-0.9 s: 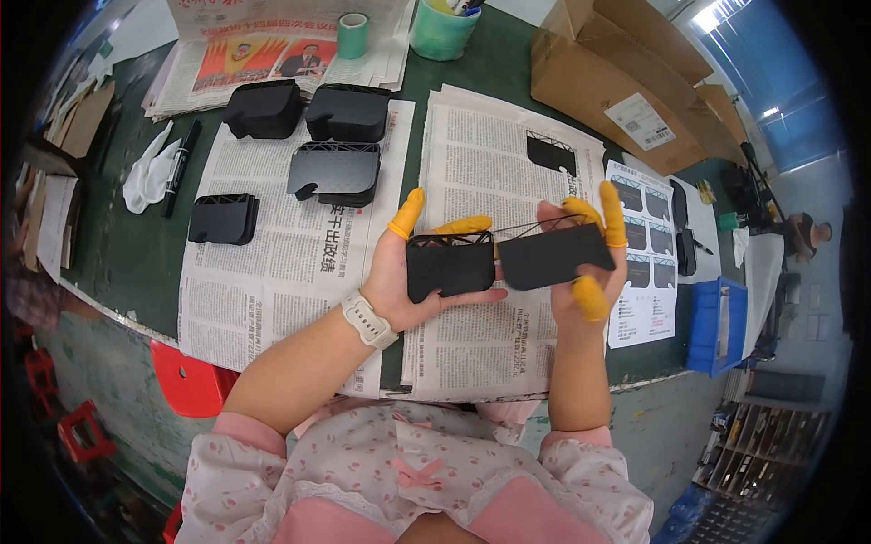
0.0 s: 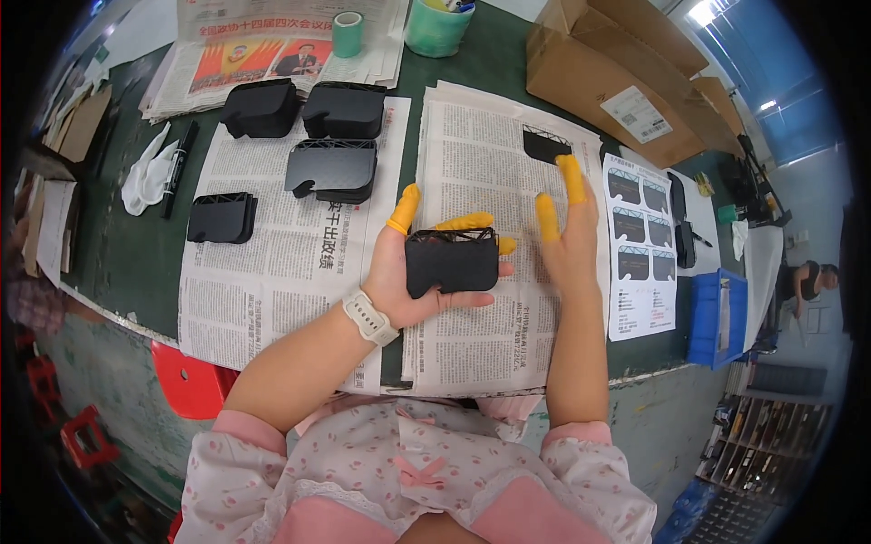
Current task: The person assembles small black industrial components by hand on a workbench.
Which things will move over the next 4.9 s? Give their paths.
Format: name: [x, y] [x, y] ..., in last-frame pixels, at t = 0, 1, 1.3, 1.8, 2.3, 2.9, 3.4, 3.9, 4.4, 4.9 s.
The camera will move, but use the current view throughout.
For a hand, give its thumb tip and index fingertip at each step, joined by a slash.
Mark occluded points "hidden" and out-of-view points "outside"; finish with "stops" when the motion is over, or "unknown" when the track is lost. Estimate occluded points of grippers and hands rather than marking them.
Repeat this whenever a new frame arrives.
stack of black plates: [452, 261] [447, 262] [451, 269] [431, 262] [446, 260] [449, 261] [452, 261] [445, 271] [458, 273] [479, 271]
black plate with lattice edge: [452, 264] [447, 264] [451, 269] [429, 263] hidden hidden hidden hidden hidden hidden
black plate with lattice edge: [547, 146] [547, 146] [548, 157] [485, 247] [447, 262] [452, 260] [572, 250] [448, 271] [460, 275] hidden
left hand: [396, 180]/[481, 209] [404, 183]/[471, 217] [411, 188]/[473, 222] [402, 180]/[476, 210] [389, 177]/[479, 207] [396, 177]/[486, 212] [401, 179]/[483, 214] [399, 188]/[467, 217] [402, 183]/[473, 213] [403, 185]/[495, 224]
right hand: [530, 193]/[556, 164] [542, 162]/[566, 145] [533, 160]/[558, 129] [468, 266]/[483, 196] [493, 239]/[522, 179] [466, 296]/[483, 202] [596, 254]/[618, 174] [416, 311]/[427, 218] [448, 295]/[456, 208] [456, 306]/[477, 206]

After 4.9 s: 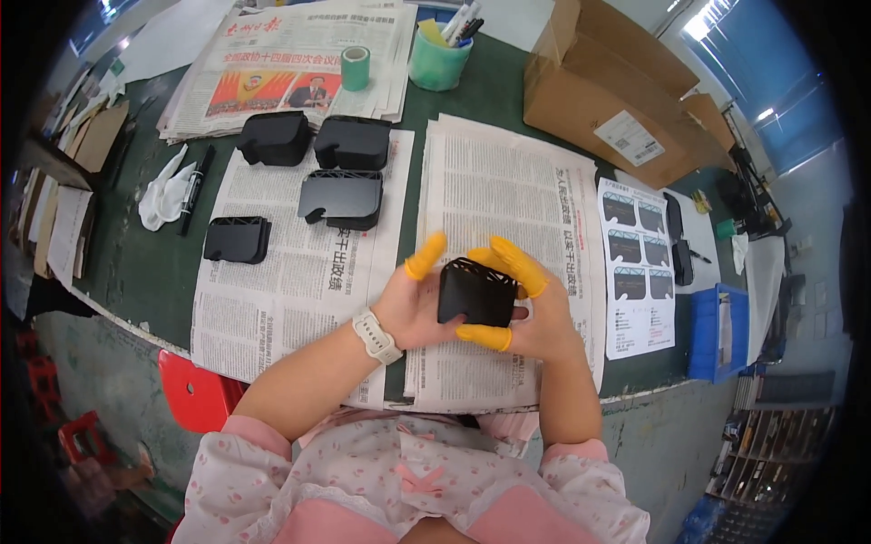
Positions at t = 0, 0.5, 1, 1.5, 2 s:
stack of black plates: [476, 292] [490, 291] [477, 254] [448, 221] [220, 229]
left hand: [408, 214]/[490, 249] [456, 246]/[505, 251] [446, 234]/[494, 235] [376, 222]/[486, 210] [494, 332]/[530, 320]
right hand: [456, 326]/[475, 233] [466, 334]/[495, 227] [462, 300]/[474, 192] [446, 261]/[429, 150] [237, 241]/[227, 197]

